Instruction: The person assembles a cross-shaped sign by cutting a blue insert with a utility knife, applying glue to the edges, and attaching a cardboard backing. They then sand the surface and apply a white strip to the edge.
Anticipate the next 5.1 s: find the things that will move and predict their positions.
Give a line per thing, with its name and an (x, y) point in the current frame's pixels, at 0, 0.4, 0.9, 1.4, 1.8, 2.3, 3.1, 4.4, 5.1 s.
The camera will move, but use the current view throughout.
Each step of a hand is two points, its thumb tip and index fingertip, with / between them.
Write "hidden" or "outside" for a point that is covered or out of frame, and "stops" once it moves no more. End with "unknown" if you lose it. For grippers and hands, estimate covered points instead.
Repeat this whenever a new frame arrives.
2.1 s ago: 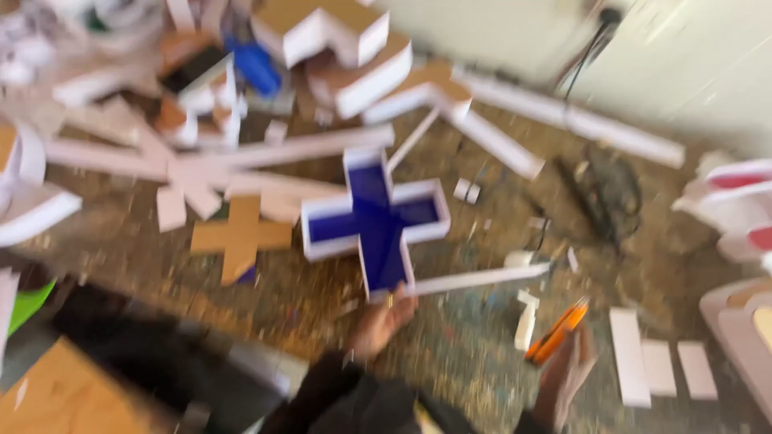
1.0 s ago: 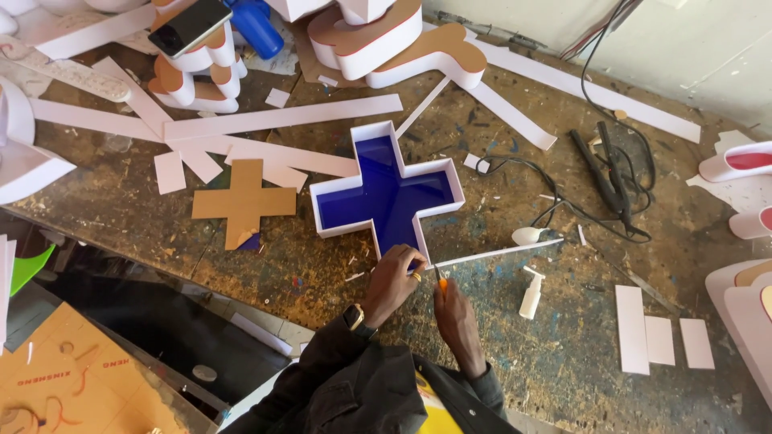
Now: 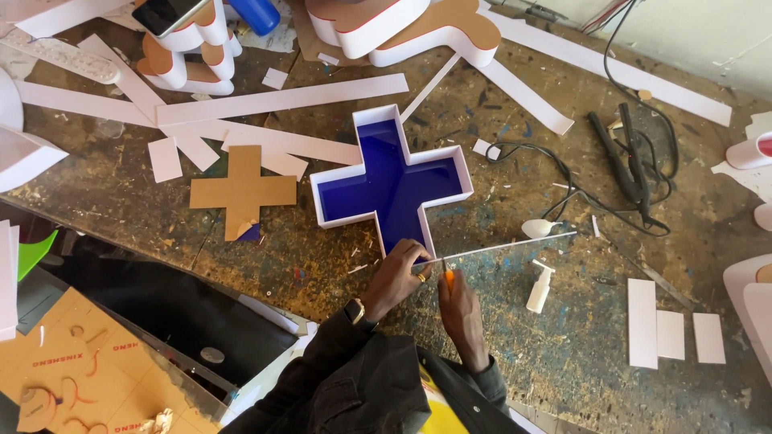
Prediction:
orange utility knife: (450, 281) (466, 271) (462, 284) (455, 286) (458, 294) (490, 318) stops
small white glue bottle with pointed tip: (538, 228) (538, 228) (538, 228) (538, 228) (538, 228) (538, 228) (479, 266) (484, 266) (496, 212)
left hand: (432, 268)/(429, 263) (426, 266)/(433, 207) (422, 266)/(428, 201) (427, 269)/(431, 208) (419, 269)/(427, 203) (415, 268)/(426, 203) (418, 265)/(424, 199) (419, 268)/(427, 205) (419, 263)/(427, 196)
right hand: (444, 281)/(442, 283) (447, 263)/(457, 269) (443, 268)/(452, 279) (442, 263)/(444, 279) (443, 274)/(446, 286) (538, 259)/(548, 260) (472, 264)/(477, 258) (484, 254)/(487, 258) (489, 215)/(503, 200)

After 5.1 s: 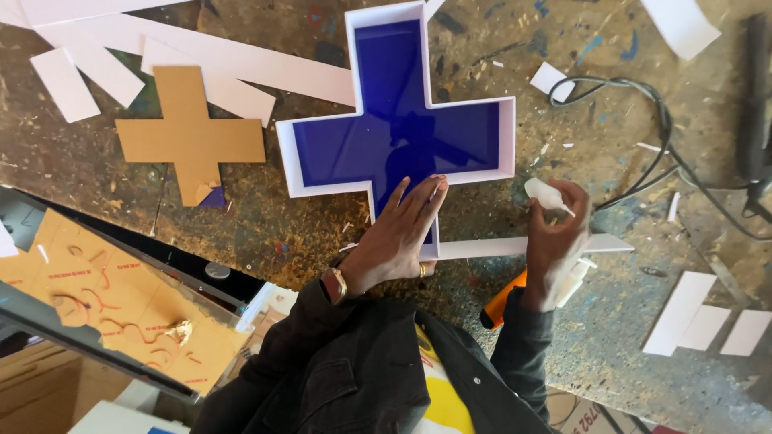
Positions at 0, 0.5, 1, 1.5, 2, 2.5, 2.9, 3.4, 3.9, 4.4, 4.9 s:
blue cross-shaped sign with white walls: (397, 145) (402, 144) (403, 151) (399, 162) (397, 159) (395, 155) (395, 151) stops
orange utility knife: (504, 300) (504, 300) (519, 300) (466, 268) (455, 271) (456, 269) (456, 270) (458, 269) (458, 267) (454, 271) (449, 268)
right hand: (533, 198)/(560, 184) (566, 265)/(581, 279) (513, 310)/(523, 312) (457, 296)/(458, 284) (446, 289)/(449, 287) (444, 288)/(447, 286) (444, 289)/(448, 288) (443, 288)/(448, 286) (448, 285)/(450, 283) (443, 284)/(446, 286) (440, 280)/(444, 283)

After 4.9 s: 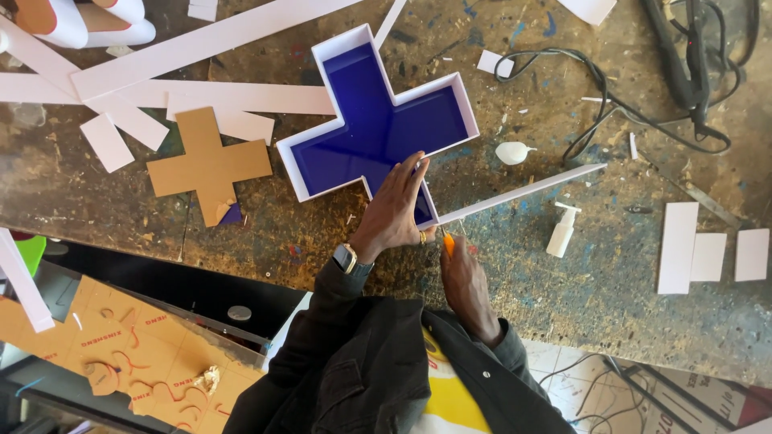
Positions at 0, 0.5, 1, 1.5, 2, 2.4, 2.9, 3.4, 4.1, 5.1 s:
blue cross-shaped sign with white walls: (376, 136) (379, 137) (384, 143) (392, 139) (393, 126) stops
orange utility knife: (450, 247) (446, 243) (451, 246) (452, 254) (450, 258) (451, 257) (454, 250) (453, 249) (447, 264) (445, 261)
right hand: (440, 250)/(446, 256) (435, 248)/(445, 247) (444, 250)/(452, 249) (439, 259)/(445, 256) (444, 257)/(439, 268) (452, 248)/(440, 266) (451, 244)/(454, 268) (449, 244)/(453, 268) (448, 257)/(441, 278) (437, 256)/(436, 270)

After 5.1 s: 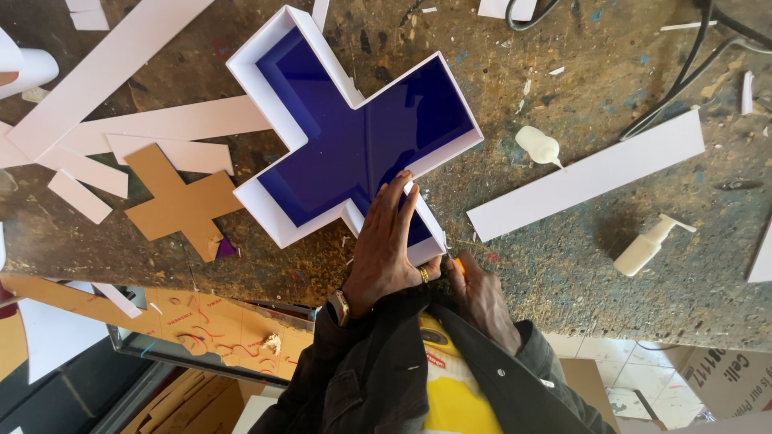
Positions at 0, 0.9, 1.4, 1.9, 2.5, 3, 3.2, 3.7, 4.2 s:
blue cross-shaped sign with white walls: (356, 147) (351, 146) (352, 144) (357, 142) (354, 138) (352, 155) (346, 164) (337, 197) (338, 196)
orange utility knife: (460, 268) (457, 263) (454, 256) (457, 258) (450, 253) (474, 248) (514, 247) (534, 228) (543, 227)
left hand: (432, 256)/(419, 185) (428, 255)/(417, 185) (429, 250)/(415, 183) (431, 250)/(417, 181) (430, 247)/(413, 180) (431, 258)/(421, 195) (430, 261)/(416, 201) (400, 291)/(373, 278) (293, 257)/(205, 238)
right hand: (450, 266)/(451, 277) (446, 261)/(451, 272) (441, 251)/(448, 265) (450, 256)/(451, 273) (439, 245)/(443, 265) (462, 245)/(466, 253) (489, 251)/(514, 237) (524, 239)/(547, 214) (534, 238)/(550, 206)

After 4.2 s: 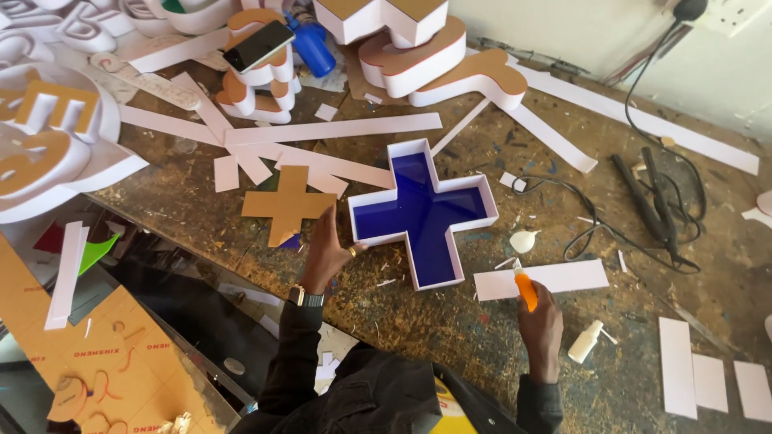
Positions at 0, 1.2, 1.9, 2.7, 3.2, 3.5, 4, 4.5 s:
blue cross-shaped sign with white walls: (423, 212) (438, 222) (438, 222) (417, 239) (411, 244) (420, 260) (430, 254) (425, 248)
orange utility knife: (527, 292) (501, 303) (489, 276) (515, 285) (474, 316) (430, 325) (429, 265) (417, 269)
left hand: (366, 247)/(334, 202) (430, 298)/(432, 286) (464, 295)/(468, 283) (363, 285)/(366, 293) (341, 256)/(343, 226) (365, 216)/(373, 201) (390, 195)/(388, 187) (382, 227)/(370, 202)
right hand: (521, 297)/(533, 279) (500, 294)/(499, 289) (493, 262)/(486, 262) (514, 261)/(504, 270) (448, 315)/(464, 320) (409, 338)/(422, 343) (429, 266)/(429, 277) (422, 282)/(419, 275)

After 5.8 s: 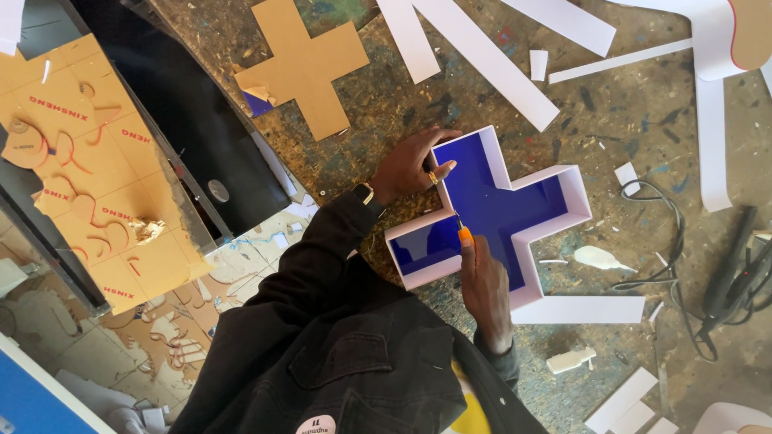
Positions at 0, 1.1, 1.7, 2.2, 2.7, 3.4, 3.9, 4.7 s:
blue cross-shaped sign with white walls: (489, 221) (489, 219) (490, 218) (493, 216) (503, 211) (502, 201) (506, 200) (503, 207)

